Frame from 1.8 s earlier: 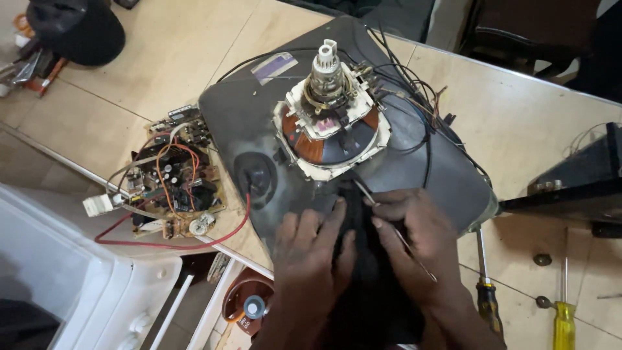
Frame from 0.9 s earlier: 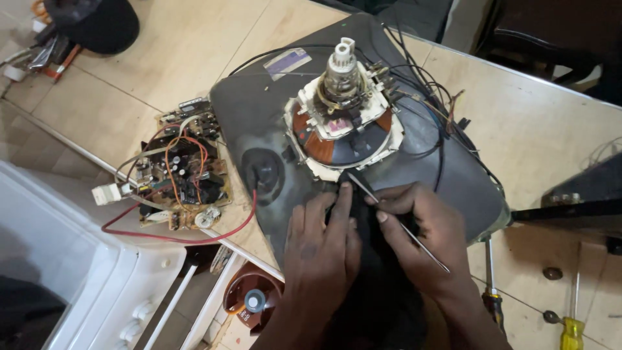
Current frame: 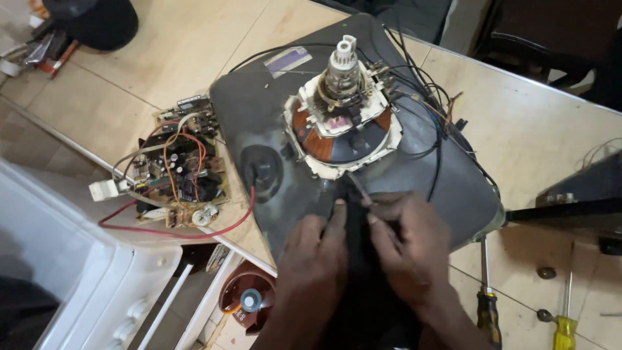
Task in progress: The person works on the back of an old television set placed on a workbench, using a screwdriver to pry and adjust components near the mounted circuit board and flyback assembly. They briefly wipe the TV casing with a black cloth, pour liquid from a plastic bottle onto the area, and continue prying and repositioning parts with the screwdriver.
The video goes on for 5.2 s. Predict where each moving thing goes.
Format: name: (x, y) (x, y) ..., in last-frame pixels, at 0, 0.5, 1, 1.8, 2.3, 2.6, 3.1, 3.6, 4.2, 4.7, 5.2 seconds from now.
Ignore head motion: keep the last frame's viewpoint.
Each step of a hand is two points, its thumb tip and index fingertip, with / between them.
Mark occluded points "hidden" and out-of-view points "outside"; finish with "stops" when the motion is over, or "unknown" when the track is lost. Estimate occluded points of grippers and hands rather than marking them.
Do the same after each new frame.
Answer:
thin metal tool: (381, 218) (398, 221) (390, 216) (389, 225) (393, 219) (374, 239) (373, 226) (375, 232) (387, 212) (400, 230) (459, 239)
black cloth: (363, 272) (378, 273) (382, 274) (379, 277) (379, 282) (369, 297) (365, 296) (363, 292) (375, 279) (383, 292) (409, 273)
left hand: (346, 240)/(343, 202) (354, 235)/(353, 203) (356, 237)/(351, 202) (359, 250)/(360, 220) (361, 252)/(360, 220) (360, 251)/(360, 226) (354, 251)/(350, 222) (351, 234)/(345, 197) (357, 244)/(348, 205) (374, 244)/(368, 202) (399, 232)/(381, 184)
right hand: (373, 220)/(378, 220) (377, 221)/(381, 216) (377, 214)/(380, 213) (370, 218)/(374, 217) (374, 220)/(376, 217) (362, 226)/(363, 220) (356, 239)/(358, 214) (355, 230)/(358, 214) (372, 229)/(370, 210) (391, 228)/(390, 214) (448, 227)/(451, 221)

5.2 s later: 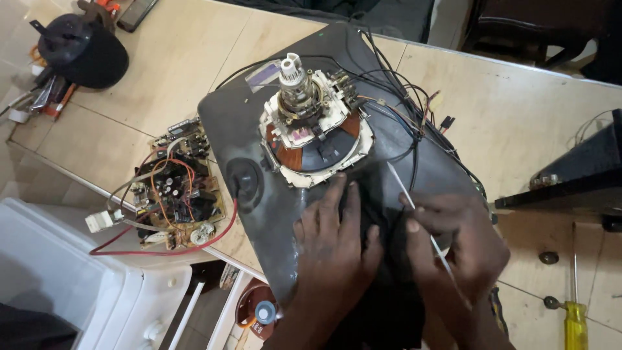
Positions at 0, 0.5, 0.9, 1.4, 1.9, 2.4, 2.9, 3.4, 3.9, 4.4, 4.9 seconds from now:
thin metal tool: (429, 234) (400, 218) (393, 211) (393, 208) (378, 226) (427, 226) (401, 212) (387, 216) (390, 214) (428, 190) (430, 172)
black cloth: (389, 272) (383, 282) (385, 279) (387, 281) (378, 293) (350, 285) (375, 292) (370, 298) (373, 303) (362, 303) (352, 306)
left hand: (377, 232)/(353, 187) (374, 231)/(346, 186) (371, 232)/(348, 186) (371, 228)/(350, 186) (364, 247)/(358, 209) (283, 238)/(276, 225) (344, 236)/(315, 191) (344, 235)/(313, 190) (345, 234)/(314, 191) (337, 236)/(307, 192) (320, 234)/(297, 186)
right hand: (418, 223)/(418, 217) (383, 213)/(384, 208) (378, 208)/(379, 203) (378, 203)/(379, 199) (364, 216)/(365, 212) (418, 216)/(400, 205) (385, 210)/(387, 199) (371, 217)/(379, 213) (371, 213)/(377, 209) (408, 184)/(401, 166) (404, 165)/(394, 158)

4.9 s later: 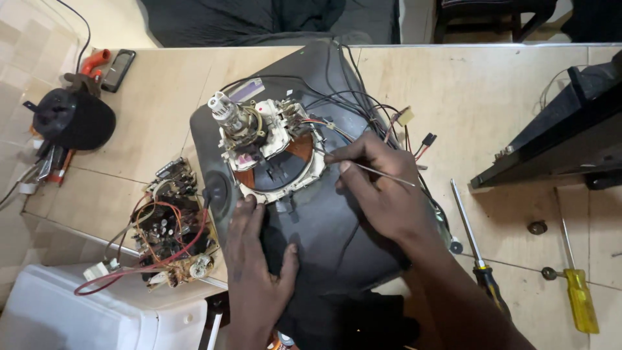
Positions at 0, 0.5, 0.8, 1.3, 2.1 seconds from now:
thin metal tool: (370, 170) (372, 186) (365, 180) (366, 194) (362, 201)
left hand: (293, 247)/(260, 207) (290, 245)/(256, 206) (292, 245)/(258, 207) (295, 246)/(259, 207) (309, 247)/(265, 208)
right hand: (345, 169)/(336, 164) (348, 183)/(341, 180) (341, 185)/(335, 184) (340, 191)/(334, 180) (339, 196)/(334, 191)

